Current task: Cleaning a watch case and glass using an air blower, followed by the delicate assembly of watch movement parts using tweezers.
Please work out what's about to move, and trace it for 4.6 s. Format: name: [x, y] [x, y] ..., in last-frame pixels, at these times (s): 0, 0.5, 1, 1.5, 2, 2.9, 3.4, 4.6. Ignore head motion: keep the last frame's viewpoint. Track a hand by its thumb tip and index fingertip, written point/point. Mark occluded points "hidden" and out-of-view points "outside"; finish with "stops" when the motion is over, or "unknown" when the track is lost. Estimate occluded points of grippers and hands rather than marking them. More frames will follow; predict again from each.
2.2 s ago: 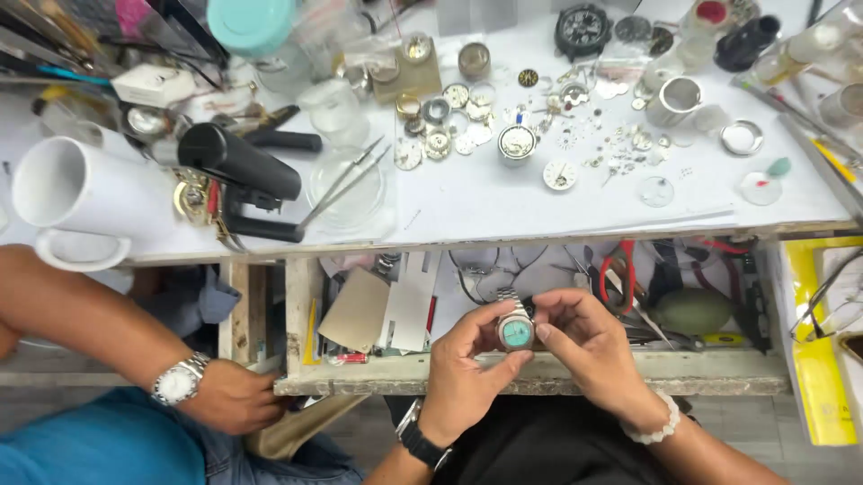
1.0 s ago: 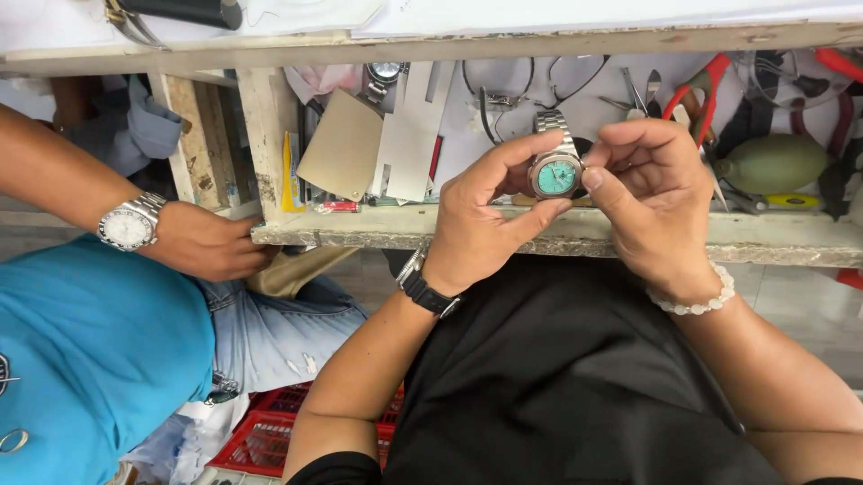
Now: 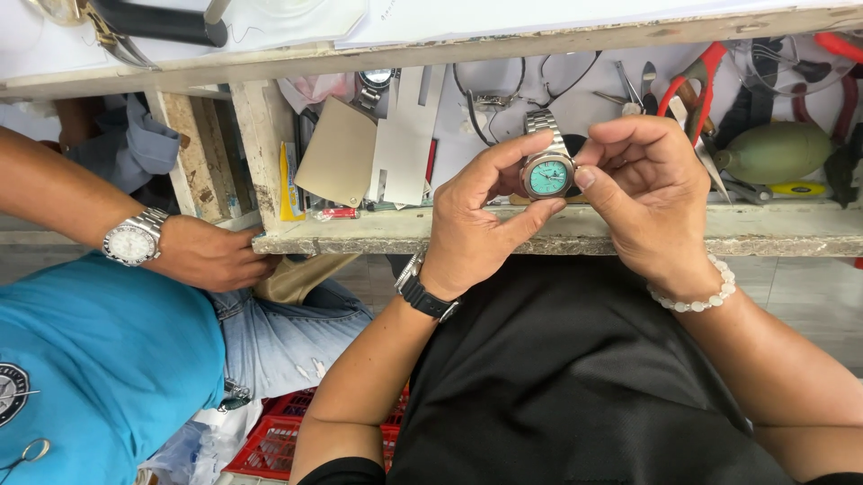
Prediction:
right hand: [578, 168]/[601, 134] [581, 164]/[598, 133] [580, 168]/[599, 127] [584, 171]/[583, 138] [588, 150]/[598, 118] [581, 158]/[588, 132] [581, 167]/[583, 133] [583, 161]/[599, 118]

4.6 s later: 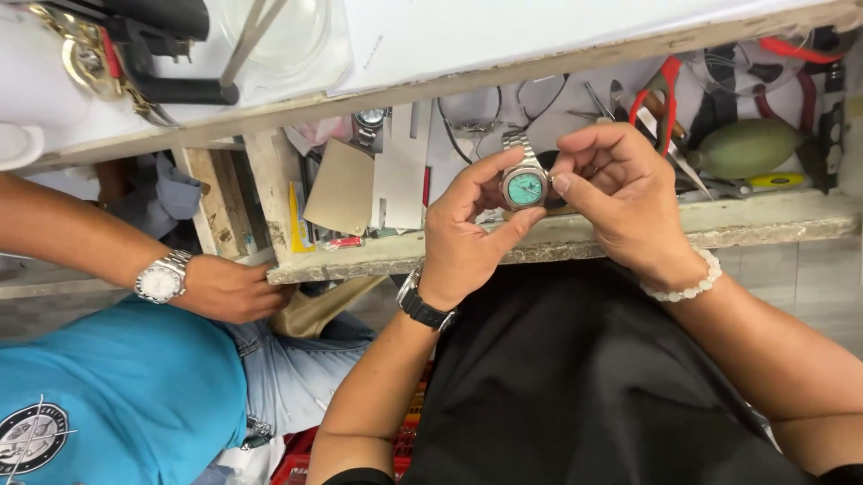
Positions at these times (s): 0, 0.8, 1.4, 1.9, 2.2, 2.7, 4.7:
steel watch with turquoise dial: [525, 187] [526, 189] [525, 199] [525, 188] [522, 195] [528, 194] outside
left hand: [544, 212]/[513, 149] [543, 213]/[513, 152] [542, 228]/[523, 169] [541, 211]/[514, 150] [543, 214]/[511, 155] [547, 217]/[516, 157] outside
right hand: [557, 180]/[567, 141] [558, 181]/[571, 147] [558, 194]/[557, 162] [552, 180]/[559, 144] [555, 183]/[558, 146] [556, 185]/[561, 148] outside

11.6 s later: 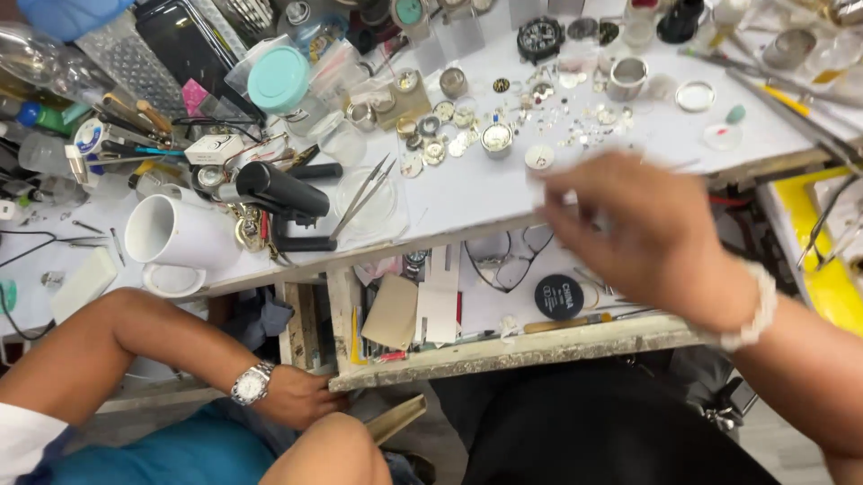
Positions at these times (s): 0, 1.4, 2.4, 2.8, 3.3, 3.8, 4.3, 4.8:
watch movement with white dial: [539, 158] [539, 158] [539, 158] [546, 160] [515, 189] [508, 193] [504, 223] [509, 234]
thin winding stem with crown: hidden [586, 157] [586, 157] [586, 157] [585, 168] [584, 178] [548, 219] [531, 231]
left hand: [328, 426]/[344, 413] [326, 423]/[340, 413] [565, 184]/[525, 176] [563, 172]/[534, 170] [516, 204]/[504, 191] [514, 204]/[496, 195] [507, 243]/[464, 217] [512, 254]/[469, 222]
right hand: [541, 203]/[534, 183] [593, 310]/[593, 295] [597, 315]/[603, 309] [624, 286]/[628, 282] [594, 166]/[584, 156] [594, 167]/[593, 165] [562, 205]/[566, 204] [542, 227]/[551, 216]

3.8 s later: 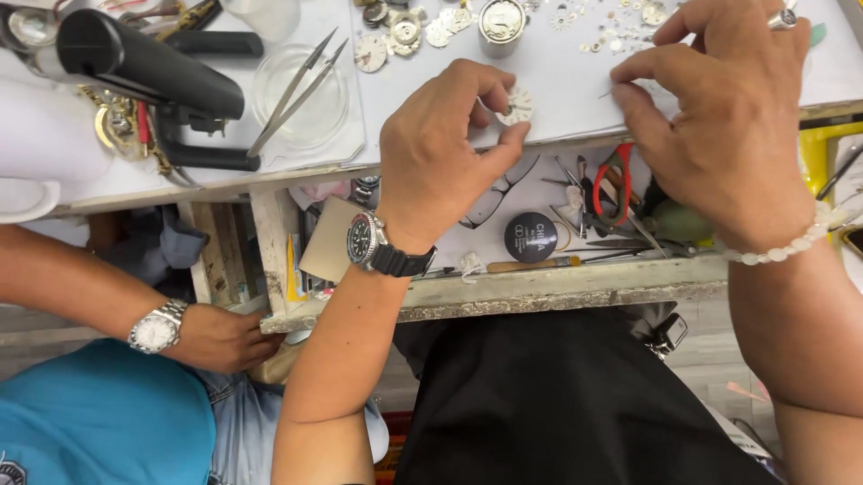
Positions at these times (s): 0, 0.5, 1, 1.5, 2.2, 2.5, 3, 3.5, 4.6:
watch movement with white dial: [514, 105] [513, 156] [521, 174] [526, 187] [534, 187] [536, 187] [532, 185] [532, 189] [540, 201]
thin winding stem with crown: [610, 92] [574, 155] [560, 176] [563, 204] [567, 198] [563, 194] [562, 185] hidden hidden
left hand: [515, 121]/[499, 107] [510, 183]/[456, 140] [518, 202]/[465, 151] [518, 212]/[473, 153] [530, 212]/[487, 150] [534, 211]/[486, 152] [538, 203]/[497, 163] [536, 206]/[507, 157] [539, 221]/[512, 165]
right hand: [624, 78]/[625, 75] [593, 134]/[607, 135] [571, 169]/[597, 158] [579, 189]/[598, 185] [582, 188]/[598, 188] [572, 188]/[594, 173] [559, 189]/[602, 149] [560, 197]/[605, 151] [568, 208]/[599, 181]

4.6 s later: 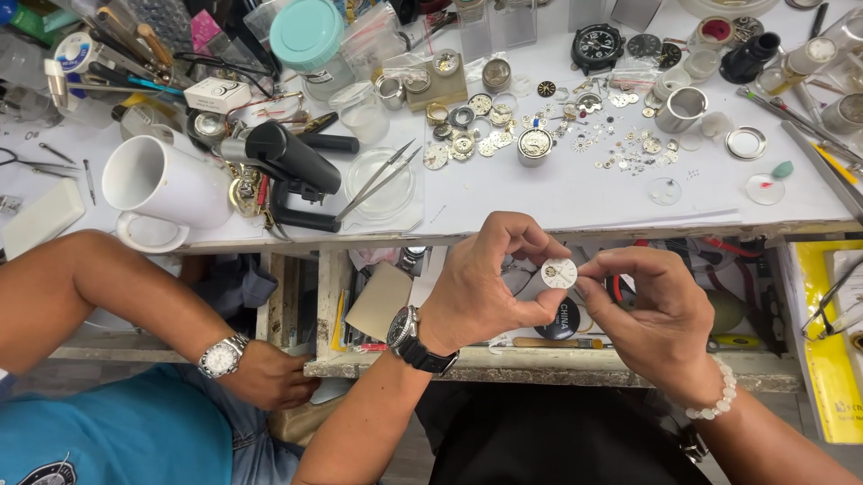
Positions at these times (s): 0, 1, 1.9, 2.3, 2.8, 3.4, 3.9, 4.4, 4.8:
left hand: [557, 290]/[536, 243] [559, 296]/[536, 215] [556, 296]/[522, 227] [563, 293]/[525, 232] [563, 293]/[524, 233] [563, 292]/[525, 229] [563, 290]/[524, 226] stops
right hand: [582, 284]/[607, 263] [580, 281]/[597, 268] [579, 272]/[593, 255] [587, 268]/[588, 249] stops

